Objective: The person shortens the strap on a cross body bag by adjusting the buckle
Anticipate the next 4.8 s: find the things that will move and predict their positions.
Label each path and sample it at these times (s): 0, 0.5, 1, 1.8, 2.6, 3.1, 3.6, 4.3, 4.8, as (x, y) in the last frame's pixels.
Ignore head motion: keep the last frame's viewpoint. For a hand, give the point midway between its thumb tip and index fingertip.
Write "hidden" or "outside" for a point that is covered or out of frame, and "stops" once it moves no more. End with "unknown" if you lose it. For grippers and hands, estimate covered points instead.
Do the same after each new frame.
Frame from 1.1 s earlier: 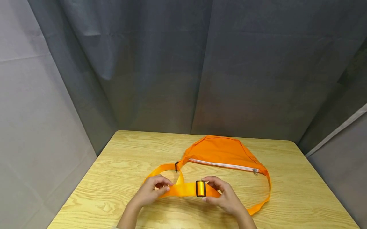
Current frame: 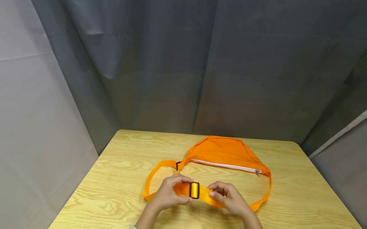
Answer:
left hand: (198, 189) (199, 189) (199, 189) (199, 189) (199, 189) (200, 188) (201, 188) (192, 186) (187, 185)

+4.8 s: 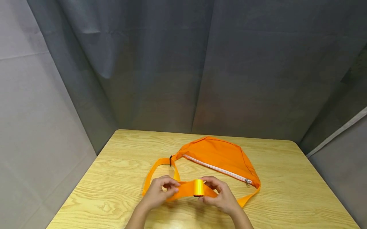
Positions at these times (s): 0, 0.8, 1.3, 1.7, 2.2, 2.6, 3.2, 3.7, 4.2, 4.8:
left hand: (184, 186) (191, 184) (192, 184) (177, 186) (189, 186) (189, 185) (196, 188) (199, 190) (195, 188) (198, 190)

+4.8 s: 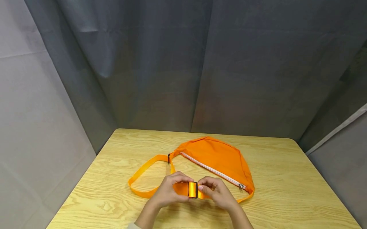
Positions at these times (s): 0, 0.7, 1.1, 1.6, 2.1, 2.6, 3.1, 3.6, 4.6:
right hand: (203, 185) (214, 188) (205, 186) (209, 185) (208, 189) (209, 186) (208, 187) (208, 183) (204, 187)

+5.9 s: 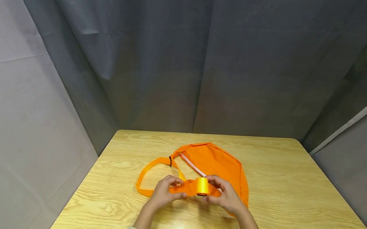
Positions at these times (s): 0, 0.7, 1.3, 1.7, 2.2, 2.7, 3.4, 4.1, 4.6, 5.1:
left hand: (190, 187) (190, 189) (188, 190) (179, 190) (175, 196) (197, 190) (189, 189) (176, 186) (191, 187) (204, 190)

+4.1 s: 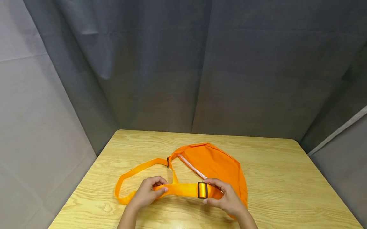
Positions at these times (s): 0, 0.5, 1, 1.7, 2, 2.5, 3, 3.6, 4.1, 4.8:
left hand: (174, 186) (188, 187) (201, 190) (200, 190) (199, 189) (197, 188) (199, 190) (203, 193) (201, 192) (202, 190)

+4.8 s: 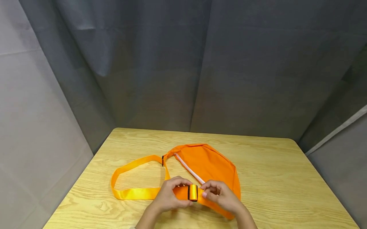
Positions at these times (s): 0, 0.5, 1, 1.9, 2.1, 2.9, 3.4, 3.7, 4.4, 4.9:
left hand: (197, 192) (197, 190) (198, 192) (198, 192) (198, 192) (198, 193) (197, 191) (197, 191) (188, 187) (189, 189)
right hand: (207, 190) (207, 190) (205, 189) (204, 190) (205, 189) (205, 190) (200, 191) (199, 192) (202, 190) (203, 190)

